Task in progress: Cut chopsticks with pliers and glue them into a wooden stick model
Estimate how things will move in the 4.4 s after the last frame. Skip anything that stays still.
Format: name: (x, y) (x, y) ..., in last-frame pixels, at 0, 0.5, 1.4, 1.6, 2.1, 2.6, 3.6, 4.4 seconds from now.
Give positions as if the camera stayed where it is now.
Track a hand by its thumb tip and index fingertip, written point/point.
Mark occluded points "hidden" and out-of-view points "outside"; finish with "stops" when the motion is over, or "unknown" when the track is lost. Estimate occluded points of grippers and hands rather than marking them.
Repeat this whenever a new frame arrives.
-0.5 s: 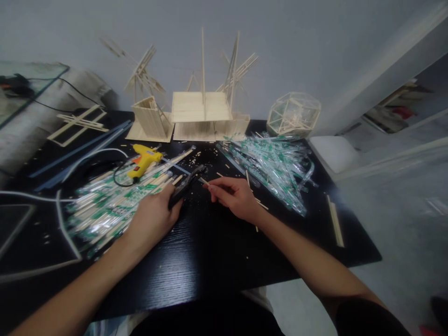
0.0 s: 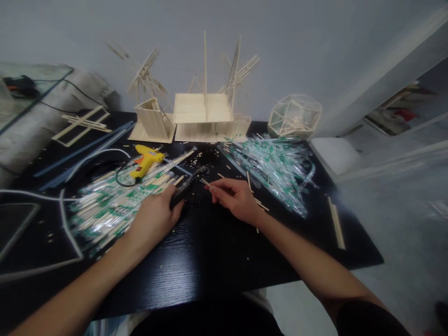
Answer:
left hand: (179, 198)/(176, 200) (178, 198)/(174, 199) (179, 198)/(174, 199) (179, 198)/(175, 200) (182, 197)/(178, 197) (184, 197)/(181, 193) (182, 198)/(180, 195) (187, 196)/(198, 203)
right hand: (209, 188)/(205, 191) (209, 188)/(204, 191) (209, 188)/(205, 193) (210, 187)/(206, 193) (211, 186)/(205, 192) (212, 186)/(202, 193) (213, 187)/(200, 180) (215, 182)/(205, 178)

